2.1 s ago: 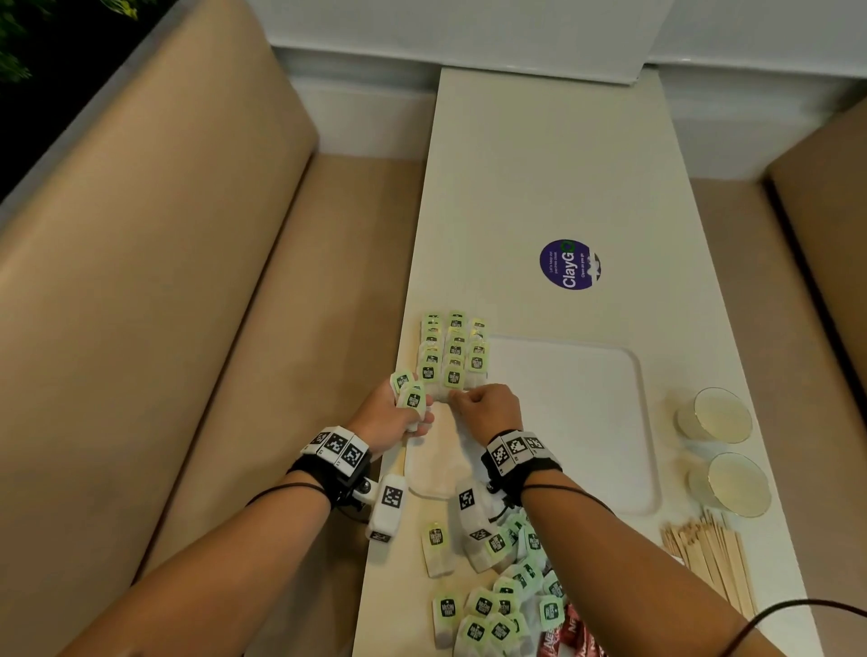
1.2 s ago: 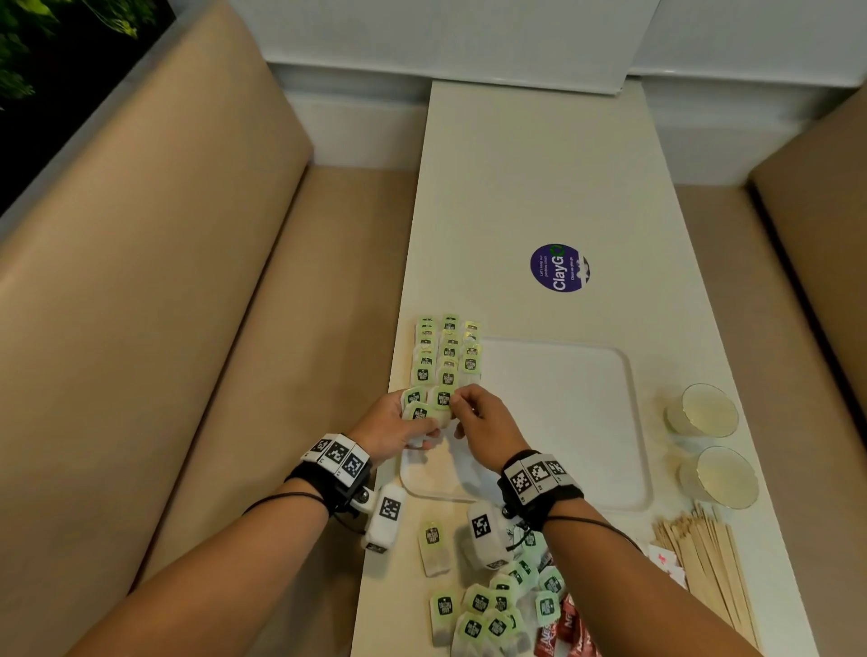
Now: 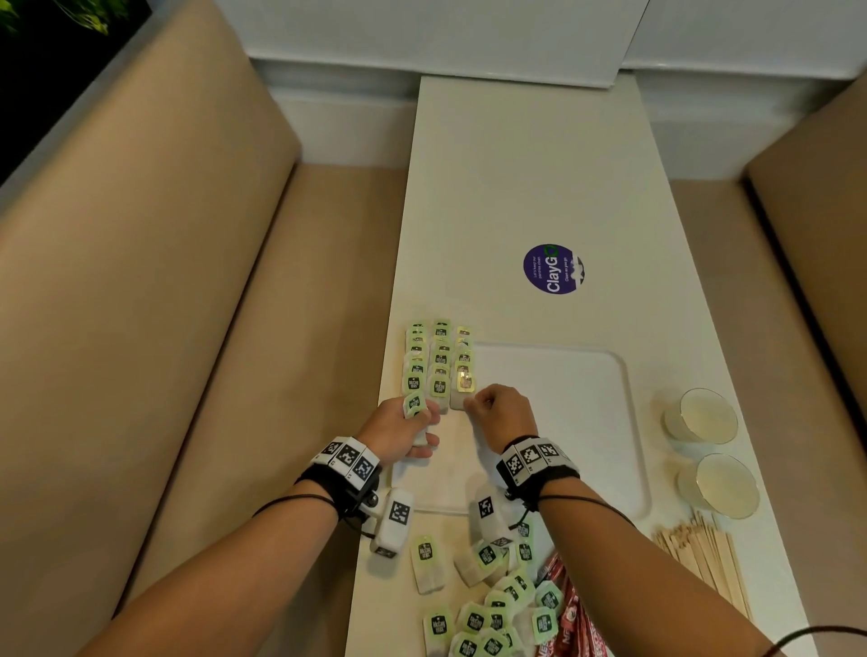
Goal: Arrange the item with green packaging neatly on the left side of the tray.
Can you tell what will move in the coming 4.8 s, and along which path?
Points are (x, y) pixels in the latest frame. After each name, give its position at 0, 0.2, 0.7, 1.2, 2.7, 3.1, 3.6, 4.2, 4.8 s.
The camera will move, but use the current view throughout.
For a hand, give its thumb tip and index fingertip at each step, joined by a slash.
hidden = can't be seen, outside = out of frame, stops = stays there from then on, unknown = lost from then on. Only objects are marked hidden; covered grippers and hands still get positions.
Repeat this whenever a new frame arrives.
green tea bag: (413, 400) (416, 400) (412, 404) (387, 412) (438, 398) stops
left hand: (430, 414)/(438, 412) (429, 417)/(440, 411) (429, 407)/(442, 408) (391, 419)/(398, 415) (420, 419)/(419, 409) (418, 430)/(422, 412) (432, 422)/(441, 403) (432, 417)/(440, 397) (412, 381)/(402, 378)
right hand: (469, 401)/(473, 410) (469, 403)/(484, 405) (426, 432)/(429, 447) (429, 408)/(440, 430) (441, 413)/(447, 434) (442, 416)/(447, 438) (465, 393)/(484, 387) (459, 385)/(478, 382) (461, 375)/(462, 362)

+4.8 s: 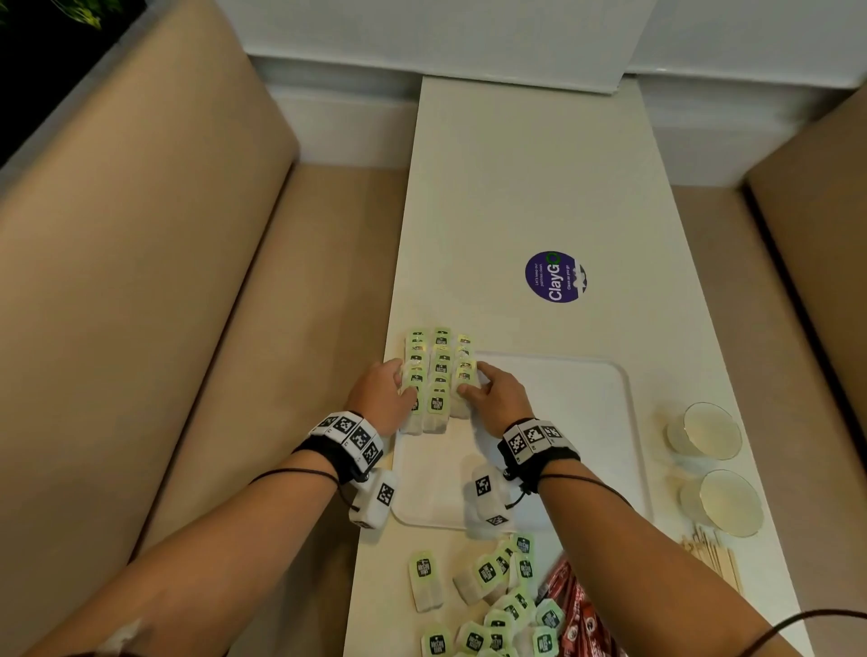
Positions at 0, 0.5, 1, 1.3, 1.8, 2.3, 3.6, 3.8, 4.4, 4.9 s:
green tea bag: hidden hidden (478, 577) (478, 577) (478, 577) (476, 580) (475, 566) (457, 541) (449, 494) (447, 464)
green tea bag: hidden hidden hidden hidden hidden hidden hidden hidden (424, 484) (413, 465)
green tea bag: (425, 580) (425, 580) (425, 580) (425, 580) (428, 575) (430, 583) (449, 527) (445, 520) (417, 473) (411, 455)
left hand: (412, 391)/(401, 388) (408, 390)/(400, 364) (420, 475)/(414, 470) (423, 553)/(411, 540) (429, 606)/(421, 553) (431, 600)/(427, 564) (446, 533)/(438, 536) (440, 522)/(438, 537) (441, 505)/(445, 485) (440, 470)/(442, 461)
right hand: (461, 385)/(462, 372) (462, 385)/(481, 357) (486, 469)/(484, 435) (487, 554)/(490, 524) (481, 594)/(501, 548) (480, 592)/(497, 561) (472, 565)/(473, 558) (458, 547)/(459, 538) (454, 495)/(456, 484) (451, 472)/(454, 470)

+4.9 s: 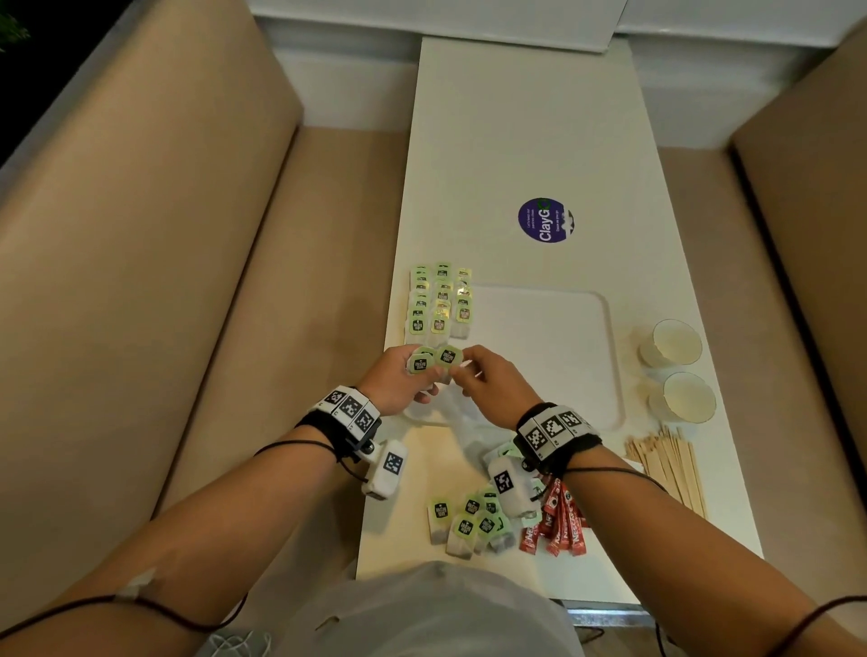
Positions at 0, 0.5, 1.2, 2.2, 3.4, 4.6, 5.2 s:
green tea bag: (448, 359) (451, 348) (460, 328) stops
green tea bag: (420, 364) (425, 355) (421, 350) (422, 348) (416, 339) stops
green tea bag: (417, 358) (422, 348) hidden (408, 340) (393, 349) (438, 340) (438, 341)
left hand: (442, 368)/(444, 362) (449, 356)/(448, 352) (423, 359)/(437, 347) (425, 352)/(423, 341) (391, 353)/(397, 356) (409, 366)/(412, 348) (414, 370)/(413, 358)
right hand: (452, 365)/(455, 367) (451, 360)/(465, 375) (473, 337)/(478, 353) (432, 360)/(442, 380) (419, 348)/(429, 360) (447, 350)/(453, 364) (447, 360)/(456, 379)

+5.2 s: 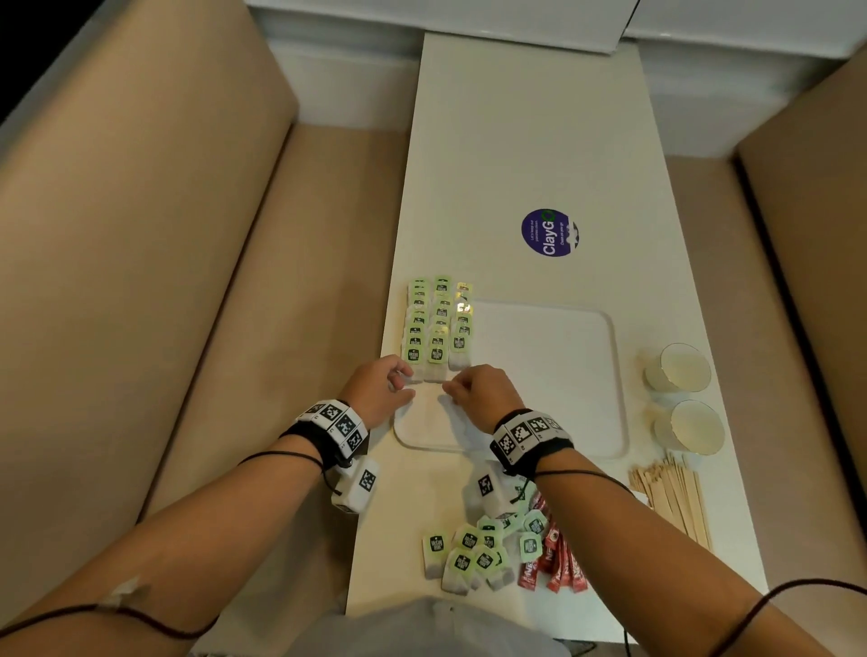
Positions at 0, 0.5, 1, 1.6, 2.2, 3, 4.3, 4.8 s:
green tea bag: hidden hidden (518, 494) (522, 498) (520, 489) (521, 449) (459, 423) (472, 376)
green tea bag: hidden hidden hidden hidden (497, 486) (482, 464) (421, 421) (406, 393)
green tea bag: hidden hidden hidden hidden hidden (472, 444) (421, 398) (402, 373)
left hand: (410, 392)/(410, 379) (444, 453)/(444, 439) (500, 498)/(486, 466) (502, 516)/(499, 484) (506, 504)/(493, 500) (489, 471)/(485, 463) (441, 420)/(440, 416) (414, 394)/(421, 389)
right hand: (446, 383)/(454, 404) (499, 435)/(493, 424) (534, 496)/(528, 477) (520, 515)/(523, 488) (520, 500)/(522, 490) (525, 450)/(528, 451) (465, 440)/(473, 457) (474, 393)/(479, 412)

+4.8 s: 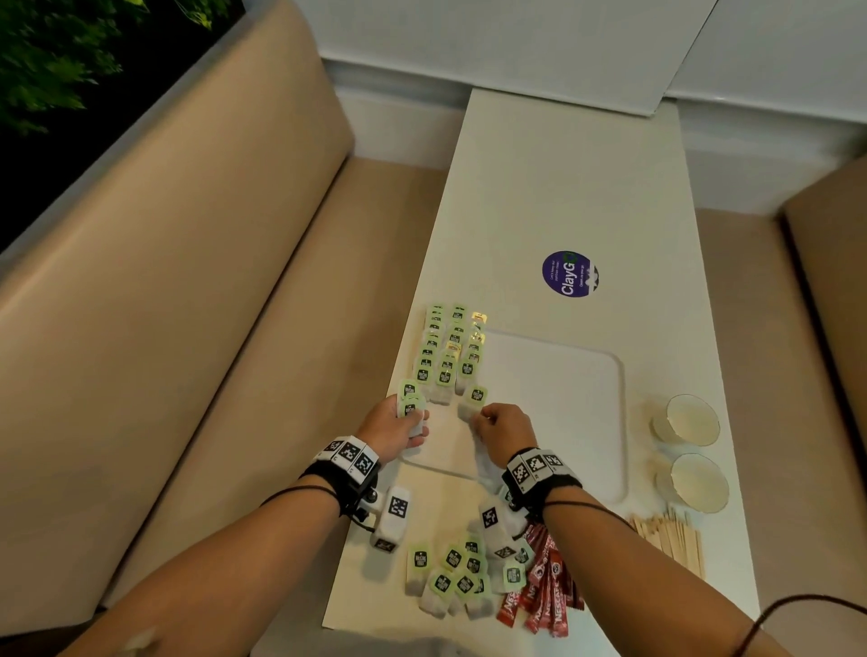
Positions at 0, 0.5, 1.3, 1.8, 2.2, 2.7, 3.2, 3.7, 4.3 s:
green tea bag: (474, 401) (467, 389) stops
green tea bag: (410, 409) (414, 403) (421, 408) (424, 396) (421, 391) stops
green tea bag: (409, 390) (413, 383) (410, 385) (379, 373) (377, 373) (406, 395) (431, 407) (436, 401) (441, 392)
green tea bag: hidden hidden (412, 398) (382, 388) (382, 388) (406, 411) (403, 409) (405, 404) (407, 401)
left hand: (418, 411)/(424, 407) (418, 407)/(426, 398) (427, 416)/(423, 405) (390, 400)/(390, 400) (383, 398)/(386, 395) (408, 423)/(414, 412) (419, 424)/(418, 412) (420, 412)/(420, 410) (411, 411)/(417, 410)
right hand: (476, 418)/(477, 436) (471, 404)/(472, 408) (431, 418)/(435, 429) (431, 407)/(429, 415) (429, 406)/(436, 424) (415, 388)/(411, 397) (438, 402)/(435, 410) (439, 416)/(439, 433) (444, 408)/(446, 436)

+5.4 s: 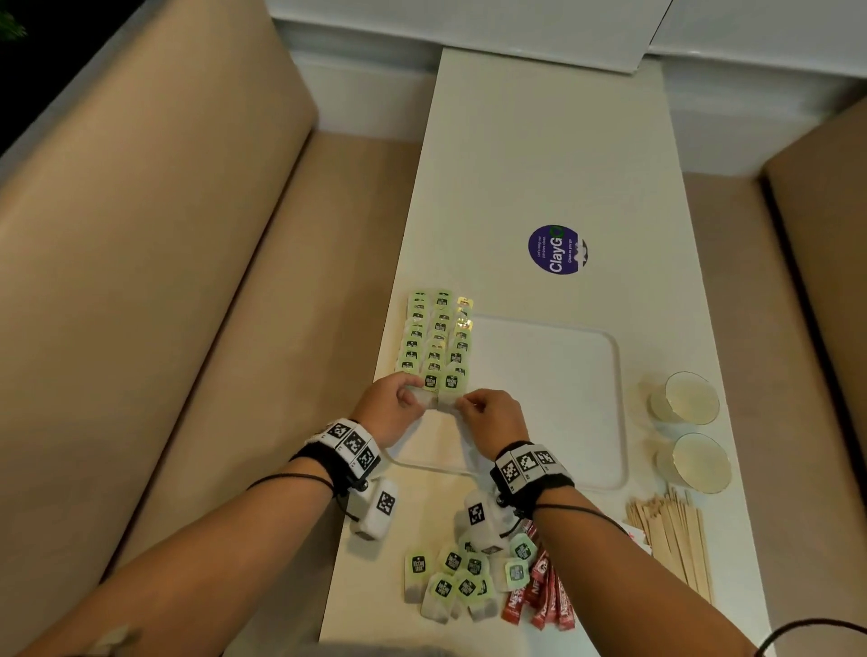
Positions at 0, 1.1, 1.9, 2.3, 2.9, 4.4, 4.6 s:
green tea bag: hidden hidden (471, 551) (470, 551) (470, 549) (436, 442) (420, 439)
green tea bag: (515, 574) (515, 574) (515, 574) (520, 575) (521, 566) (467, 442) (455, 447)
left hand: (419, 407)/(424, 388) (434, 421)/(441, 408) (475, 550)/(467, 512) (476, 558)/(470, 528) (474, 544)/(464, 541) (469, 432)/(473, 432) (448, 441)/(456, 429)
right hand: (461, 399)/(458, 411) (474, 420)/(483, 425) (513, 567)/(508, 533) (514, 571)/(502, 536) (524, 554)/(506, 537) (470, 445)/(455, 416) (459, 435)/(448, 404)

